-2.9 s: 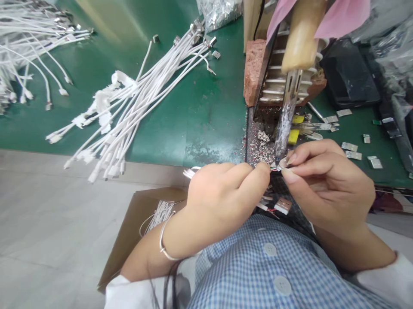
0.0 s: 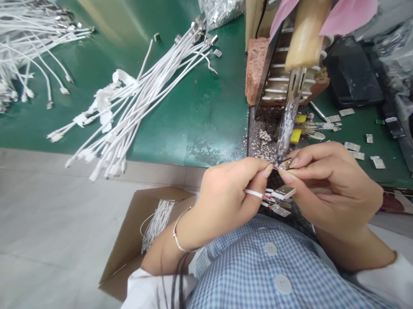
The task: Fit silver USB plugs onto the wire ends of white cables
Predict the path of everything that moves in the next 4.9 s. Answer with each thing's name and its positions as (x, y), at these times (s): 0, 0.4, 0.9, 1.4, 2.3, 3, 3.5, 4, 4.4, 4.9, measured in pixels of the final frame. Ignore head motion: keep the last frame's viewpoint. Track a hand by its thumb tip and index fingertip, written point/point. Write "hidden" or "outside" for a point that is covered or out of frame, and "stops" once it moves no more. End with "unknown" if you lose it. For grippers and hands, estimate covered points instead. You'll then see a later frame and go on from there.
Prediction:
bunch of white cables with USB plugs: (265, 199) (264, 202) (268, 218) (272, 231) (273, 234) (278, 243) (275, 244) (274, 243) (271, 238) (269, 233)
silver USB plug: (284, 164) (281, 170) (289, 191) (288, 195) (286, 200) (285, 205) (282, 208) (285, 211) (282, 211) (281, 207)
left hand: (265, 173)/(269, 175) (264, 177)/(266, 181) (272, 194)/(275, 197) (272, 213)/(274, 217) (272, 209)/(272, 218) (279, 220)/(279, 224) (276, 222)/(275, 227) (277, 220)/(273, 226) (273, 215)/(270, 221) (273, 209)/(271, 215)
right hand: (281, 176)/(290, 179) (282, 182)/(288, 190) (297, 209)/(304, 219) (287, 219)/(289, 225) (289, 198)/(289, 203) (280, 216)/(289, 220) (278, 223)/(287, 224) (289, 211)/(285, 208) (286, 211)/(283, 218) (289, 201)/(286, 207)

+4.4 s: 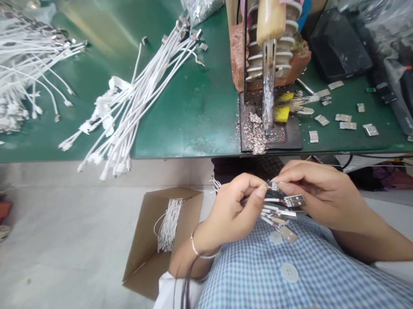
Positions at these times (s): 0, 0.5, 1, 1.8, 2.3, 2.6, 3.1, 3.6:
bunch of white cables with USB plugs: (266, 210) (264, 206) (262, 184) (261, 165) (261, 165) (261, 165) (262, 164) (258, 182)
silver USB plug: (274, 185) (273, 182) (272, 160) (274, 137) (273, 138) (273, 137) (274, 138) (266, 156)
left hand: (266, 190)/(265, 197) (266, 184)/(265, 191) (261, 164)/(262, 170) (259, 144)/(259, 152) (263, 141)/(260, 152) (263, 144)/(260, 153) (260, 144)/(260, 153) (257, 160)/(255, 170)
right hand: (279, 185)/(275, 191) (281, 176)/(277, 180) (282, 171)/(284, 172) (276, 152)/(290, 156) (276, 153)/(288, 157) (276, 152)/(287, 157) (277, 154)/(286, 159) (283, 171)/(287, 179)

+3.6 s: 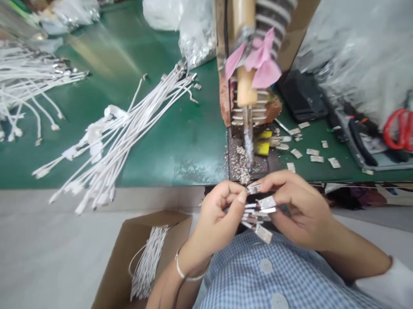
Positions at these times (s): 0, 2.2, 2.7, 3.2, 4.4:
bunch of white cables with USB plugs: (248, 215) hidden hidden hidden (254, 247)
silver USB plug: (254, 188) hidden hidden hidden (262, 215)
right hand: (270, 203)/(272, 213) (337, 104)/(338, 113) (342, 121)/(339, 128) (342, 109)/(342, 119) (272, 210)/(265, 213)

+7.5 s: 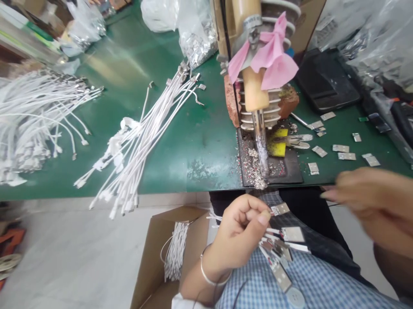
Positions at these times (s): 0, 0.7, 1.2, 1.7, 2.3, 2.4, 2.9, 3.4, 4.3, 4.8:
bunch of white cables with USB plugs: (267, 239) (271, 239) (235, 237) (218, 246) (263, 232) (266, 227) (270, 231) (272, 240) (273, 235) (267, 229)
silver USB plug: (279, 209) (277, 209) (247, 210) (221, 211) (274, 200) (274, 198) (279, 202) (281, 212) (281, 210) (279, 200)
left hand: (268, 213)/(265, 218) (270, 215)/(269, 216) (226, 237)/(228, 232) (212, 229)/(213, 229) (266, 205)/(263, 213) (265, 203)/(263, 211) (270, 209)/(268, 214) (271, 219)/(270, 222) (271, 218)/(270, 224) (265, 207)/(263, 216)
right hand: (338, 198)/(320, 205) (285, 201)/(280, 212) unknown

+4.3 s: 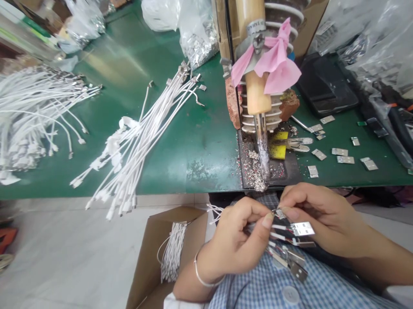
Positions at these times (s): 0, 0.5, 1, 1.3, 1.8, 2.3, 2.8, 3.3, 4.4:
bunch of white cables with USB plugs: (273, 238) (267, 232) (263, 218) (264, 214) (264, 214) (263, 215) (264, 217) (263, 212) (263, 213)
silver USB plug: (281, 213) (279, 203) (273, 190) (273, 186) (274, 185) (271, 188) (272, 189) (273, 184) (273, 182)
left hand: (271, 221)/(270, 227) (265, 210)/(263, 218) (262, 197)/(259, 205) (262, 193)/(260, 202) (261, 196)/(259, 204) (262, 198)/(259, 206) (262, 199)/(260, 207) (261, 193)/(259, 201) (259, 190)/(258, 201)
right hand: (287, 208)/(289, 220) (294, 202)/(296, 206) (286, 205)/(292, 214) (286, 201)/(293, 213) (282, 200)/(293, 213) (283, 203)/(289, 214) (288, 201)/(291, 214) (282, 197)/(288, 205) (278, 198)/(287, 208)

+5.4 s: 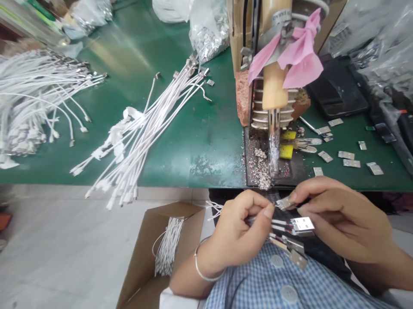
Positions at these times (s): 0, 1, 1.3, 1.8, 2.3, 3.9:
bunch of white cables with USB plugs: (273, 231) (275, 240) (270, 233) (267, 234) stops
silver USB plug: (283, 203) (286, 220) (282, 210) (277, 211) (278, 207) (278, 206)
left hand: (271, 209)/(270, 216) (274, 219)/(273, 227) (267, 214)/(266, 224) (268, 213)/(268, 220) (266, 214)/(266, 217) (268, 215)/(267, 214)
right hand: (306, 209)/(304, 217) (307, 213)/(289, 221) (344, 197)/(337, 203) outside unknown

